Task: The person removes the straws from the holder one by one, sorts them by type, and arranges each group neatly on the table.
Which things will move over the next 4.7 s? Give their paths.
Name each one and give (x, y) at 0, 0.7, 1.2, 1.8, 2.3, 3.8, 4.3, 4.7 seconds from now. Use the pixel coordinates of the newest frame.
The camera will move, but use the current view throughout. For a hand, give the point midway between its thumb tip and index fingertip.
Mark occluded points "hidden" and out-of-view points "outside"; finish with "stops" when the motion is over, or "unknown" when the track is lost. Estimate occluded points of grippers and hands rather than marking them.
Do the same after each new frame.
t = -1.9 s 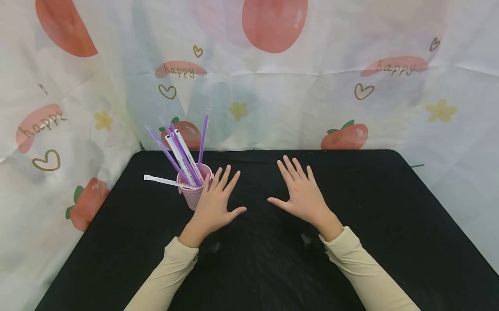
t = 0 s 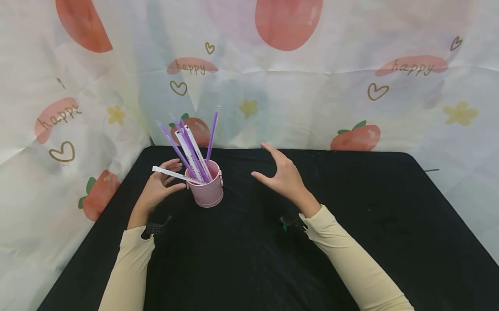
left hand: (192, 172) (201, 177) stops
right hand: (265, 159) (267, 160) (265, 158) (250, 153) (221, 157) (197, 176) stops

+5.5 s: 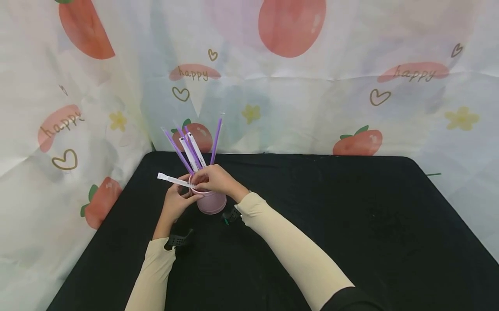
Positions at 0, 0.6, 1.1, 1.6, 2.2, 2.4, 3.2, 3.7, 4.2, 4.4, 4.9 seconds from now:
white paper-wrapped straw: (186, 183) (186, 170) (188, 166) (189, 165) (195, 158) (195, 152) (235, 112) (277, 129) (276, 158) (274, 167) (268, 180)
right hand: (203, 186) (203, 177) (203, 172) (203, 169) (206, 160) (206, 153) (244, 113) (284, 125) (286, 152) (283, 161) (277, 173)

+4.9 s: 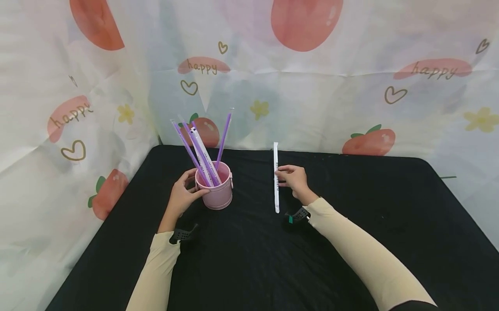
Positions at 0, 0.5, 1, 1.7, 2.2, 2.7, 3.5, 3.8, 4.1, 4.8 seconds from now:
white paper-wrapped straw: (276, 178) (276, 182) (276, 187) (276, 188) stops
right hand: (285, 171) (286, 175) (285, 179) (285, 181) (286, 180) (288, 172) (284, 164) (280, 158) (273, 154) (256, 147)

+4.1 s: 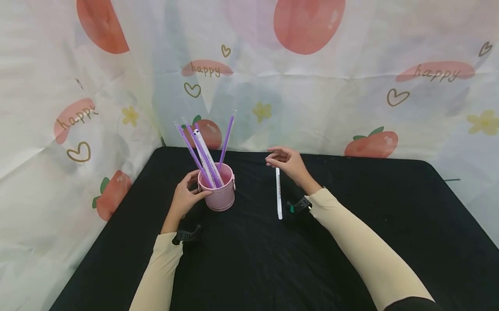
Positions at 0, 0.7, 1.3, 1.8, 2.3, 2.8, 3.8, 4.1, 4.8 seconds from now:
right hand: (276, 155) (258, 149) (241, 148) (227, 152) (221, 154) (215, 160) (215, 165) stops

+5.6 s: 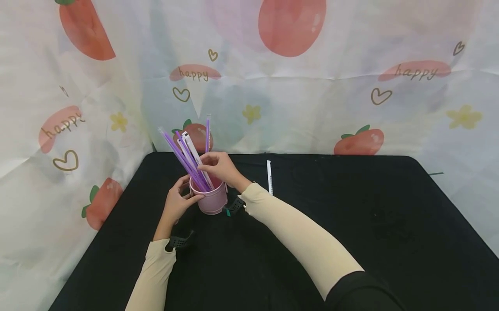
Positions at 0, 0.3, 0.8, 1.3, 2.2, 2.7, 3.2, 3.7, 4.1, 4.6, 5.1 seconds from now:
white paper-wrapped straw with black mark: (199, 162) (199, 160) (199, 154) (204, 136) (232, 126) (250, 140) (265, 151) (279, 161) (288, 172) (288, 181) (284, 186)
right hand: (207, 164) (207, 163) (207, 153) (211, 136) (239, 126) (257, 139) (271, 147) (285, 153) (294, 161) (295, 171) (291, 174)

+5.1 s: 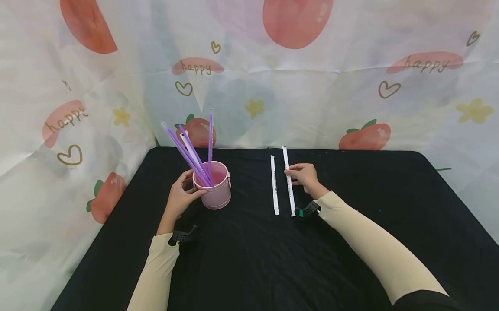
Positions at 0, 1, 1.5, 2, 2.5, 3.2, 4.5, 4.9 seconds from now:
right hand: (295, 170) (295, 175) (294, 177) (296, 174) (300, 173) (300, 166) (259, 140) (241, 139)

